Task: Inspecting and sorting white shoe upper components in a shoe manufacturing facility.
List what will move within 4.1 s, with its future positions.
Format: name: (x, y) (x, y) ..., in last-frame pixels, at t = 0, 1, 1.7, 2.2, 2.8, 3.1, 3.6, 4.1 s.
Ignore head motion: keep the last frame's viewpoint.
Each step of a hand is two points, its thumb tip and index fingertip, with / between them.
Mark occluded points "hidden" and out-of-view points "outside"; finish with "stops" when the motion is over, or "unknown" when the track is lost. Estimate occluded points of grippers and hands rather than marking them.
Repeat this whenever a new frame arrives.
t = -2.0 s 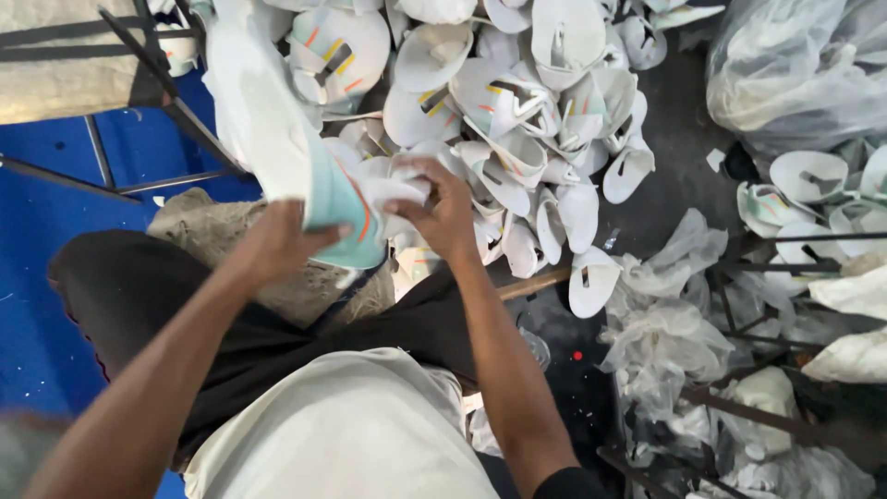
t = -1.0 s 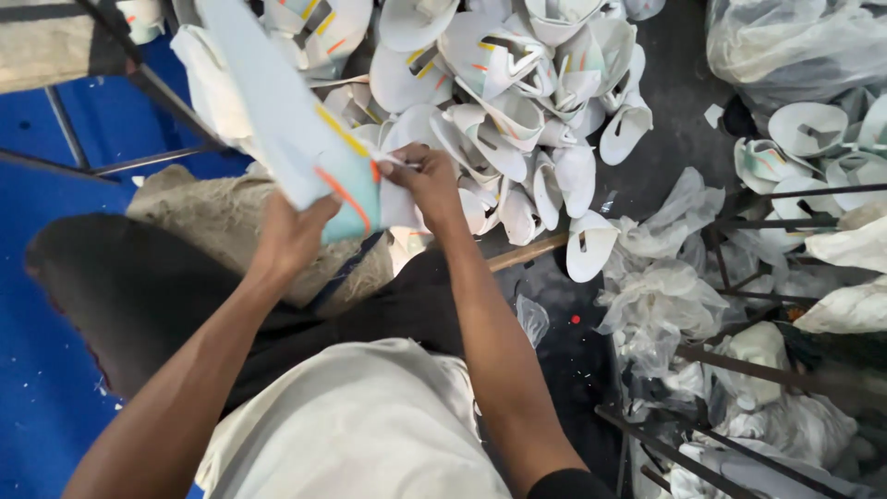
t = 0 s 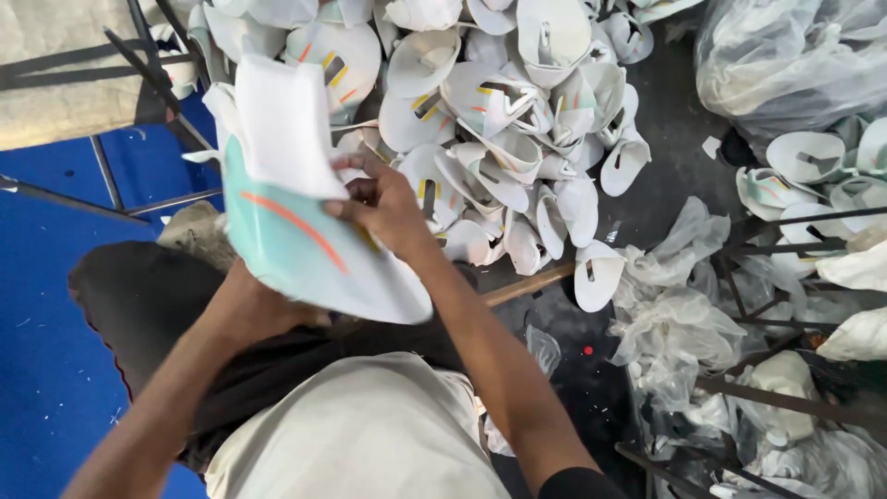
white and mint shoe upper: (312, 236) (295, 222) (323, 79) hidden hidden hidden hidden hidden
white and mint shoe upper: (506, 159) (506, 159) (506, 159) (474, 147) (466, 90) (403, 152) (335, 157) (294, 169)
left hand: (306, 299)/(308, 266) (280, 239)/(253, 197) (330, 181)/(315, 179) (316, 190)/(312, 191) (323, 163)/(322, 154) (345, 195)/(347, 155) (354, 222)/(347, 173) (325, 216)/(320, 187)
right hand: (329, 209)/(335, 169) (405, 226)/(396, 227) (618, 210)/(606, 195) (445, 178)/(460, 159) (523, 166)/(539, 131) (484, 191)/(496, 160) (450, 225)/(461, 171) (414, 179)/(419, 157)

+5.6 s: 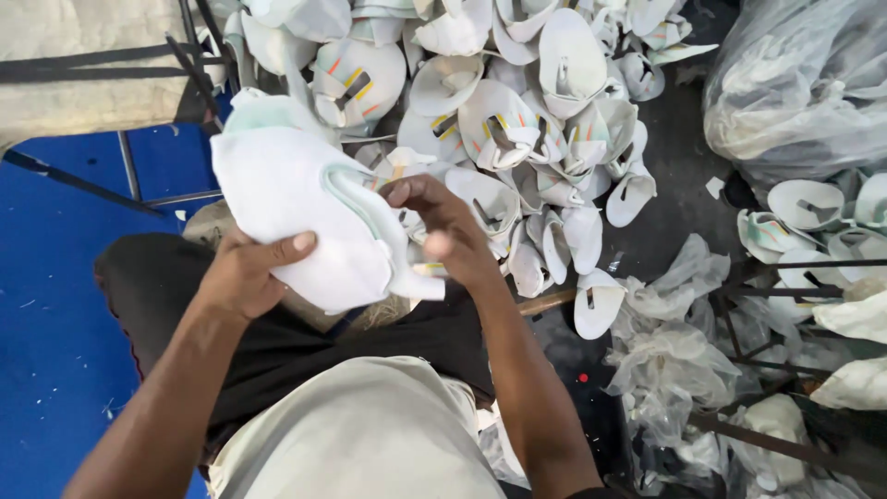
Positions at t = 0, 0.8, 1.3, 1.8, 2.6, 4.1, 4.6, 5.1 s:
white and mint shoe upper: (308, 208) (307, 185) (330, 195) (293, 189) (331, 193) (348, 180) (337, 231) (320, 184)
left hand: (310, 243)/(317, 199) (315, 186)/(304, 154) (329, 197)/(339, 183) (344, 222)/(358, 182) (352, 226)/(350, 211) (358, 223)/(359, 212) (360, 297)/(361, 275) (345, 245)/(339, 219)
right hand: (420, 265)/(391, 205) (375, 256)/(388, 227) (389, 193)/(399, 163) (373, 217)/(377, 207) (413, 187)/(413, 194) (439, 204)/(446, 188) (372, 250)/(380, 245) (392, 198)/(390, 200)

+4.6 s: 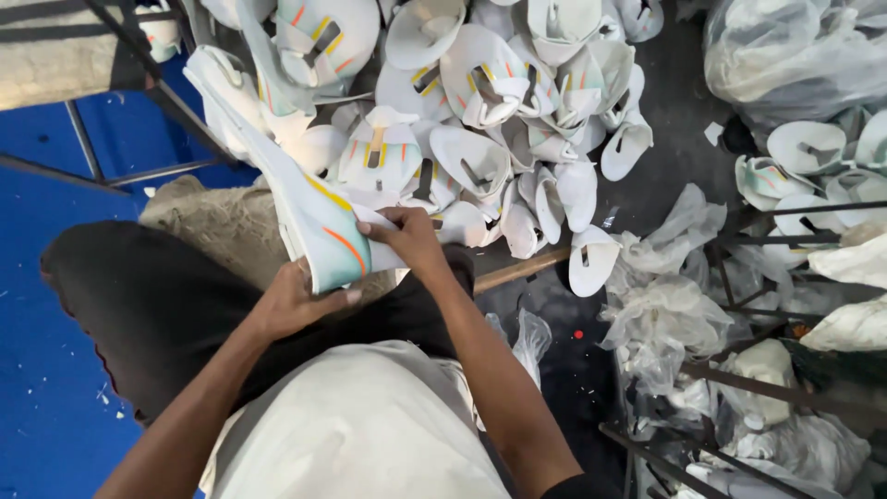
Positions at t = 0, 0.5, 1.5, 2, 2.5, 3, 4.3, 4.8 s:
white and mint shoe upper: (316, 222) (295, 168) (287, 218) (328, 191) (317, 200) hidden hidden hidden
white and mint shoe upper: hidden hidden (483, 63) (483, 63) (483, 63) (483, 63) (352, 108) (305, 246)
left hand: (350, 287)/(349, 262) (330, 231)/(322, 201) (287, 248)/(280, 217) (325, 203)/(324, 183) (289, 236)/(276, 191) (331, 163)/(316, 151) (346, 116)/(354, 87) (377, 232)/(368, 202)
right hand: (360, 233)/(369, 227) (379, 176)/(377, 178) (310, 209)/(322, 183) (369, 154)/(372, 151) (404, 244)/(395, 237) (617, 223)/(590, 211) (429, 279)/(437, 233) (391, 245)/(385, 236)

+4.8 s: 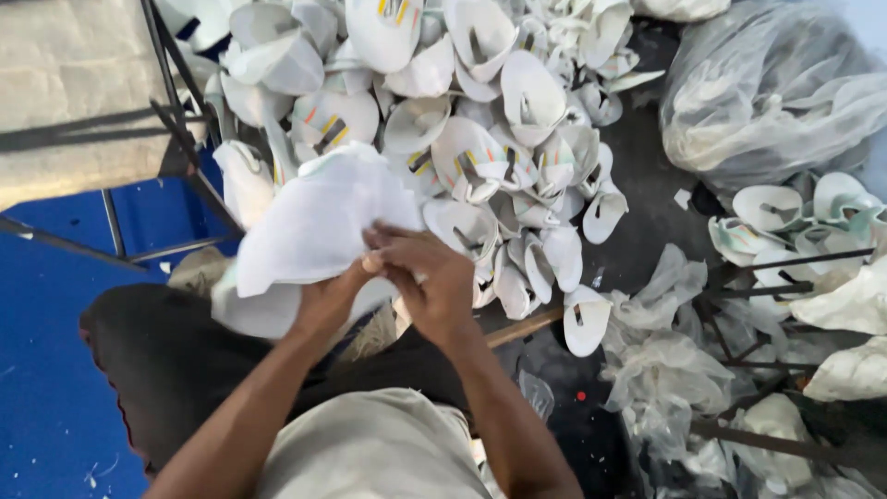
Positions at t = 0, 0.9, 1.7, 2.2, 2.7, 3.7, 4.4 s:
white and mint shoe upper: (326, 229) (300, 209) (300, 209) (316, 194) (337, 259) (298, 208) (276, 224)
left hand: (376, 257)/(369, 236) (347, 227)/(343, 209) (337, 222)/(335, 211) (336, 233)/(336, 225) (355, 328)/(343, 323) (317, 267)/(313, 245) (264, 281)/(249, 247)
right hand: (387, 256)/(382, 246) (381, 194)/(393, 213) (363, 193)/(374, 199) (394, 213)/(399, 196) (371, 280)/(384, 264) (383, 205)/(386, 217) (303, 258)/(308, 234)

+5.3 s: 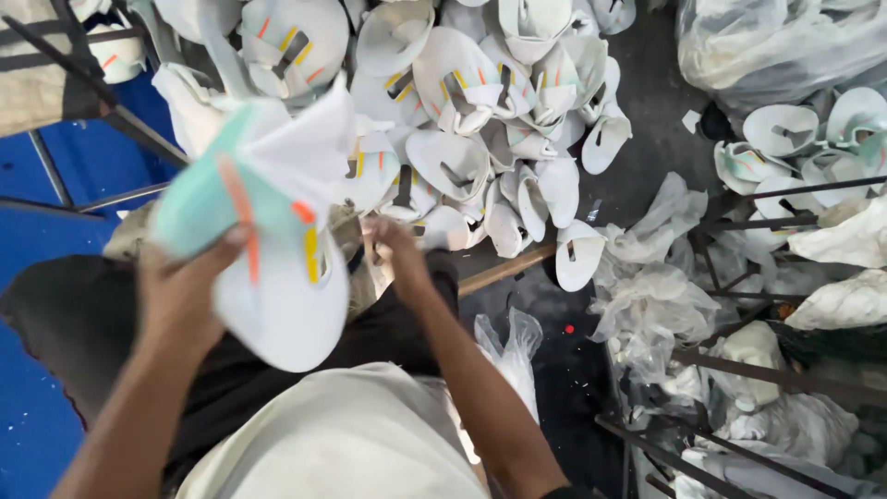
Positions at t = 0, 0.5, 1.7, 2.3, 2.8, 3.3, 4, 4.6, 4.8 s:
white and mint shoe upper: (366, 164) (366, 164) (411, 205) (366, 214) (308, 201) (280, 203) (153, 190) (227, 219) (242, 272)
left hand: (247, 232)/(218, 181) (321, 181)/(302, 160) (352, 182)/(385, 180) (280, 177)/(330, 167) (238, 173)/(239, 141) (299, 249)/(291, 199) (234, 241)/(241, 157) (251, 274)/(249, 243) (265, 306)/(266, 282)
right hand: (385, 227)/(370, 220) (537, 227)/(534, 213) (468, 182)/(496, 165) (439, 253)/(472, 185) (385, 235)/(394, 189) (359, 241)/(381, 192) (287, 279)/(283, 250) (382, 201)/(374, 171) (347, 276)/(346, 261)

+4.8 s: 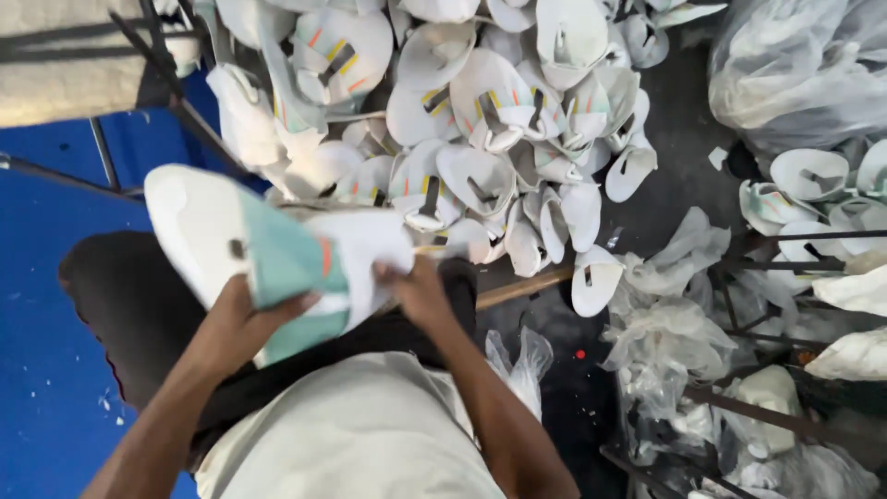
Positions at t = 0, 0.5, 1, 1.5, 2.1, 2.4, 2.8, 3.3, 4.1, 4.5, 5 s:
white and mint shoe upper: (284, 256) (300, 185) (312, 183) (323, 192) (325, 222) (305, 183) (335, 191) (300, 239) (332, 215) (315, 199) hidden
left hand: (307, 286)/(308, 265) (350, 198)/(346, 188) (351, 178)/(339, 153) (350, 238)/(343, 238) (365, 279)/(361, 243) (340, 232)/(344, 221) (331, 260)/(331, 241) (310, 320)/(309, 243) (322, 213)/(322, 194) (280, 249)/(239, 182) (336, 186)/(322, 163)
right hand: (378, 270)/(378, 256) (376, 156)/(381, 168) (376, 151)/(388, 162) (411, 216)/(425, 168) (373, 231)/(376, 222) (384, 193)/(379, 199) (412, 183)/(408, 203) (333, 235)/(327, 186) (378, 199)/(380, 189) (417, 245)/(406, 244) (550, 259)/(547, 235)

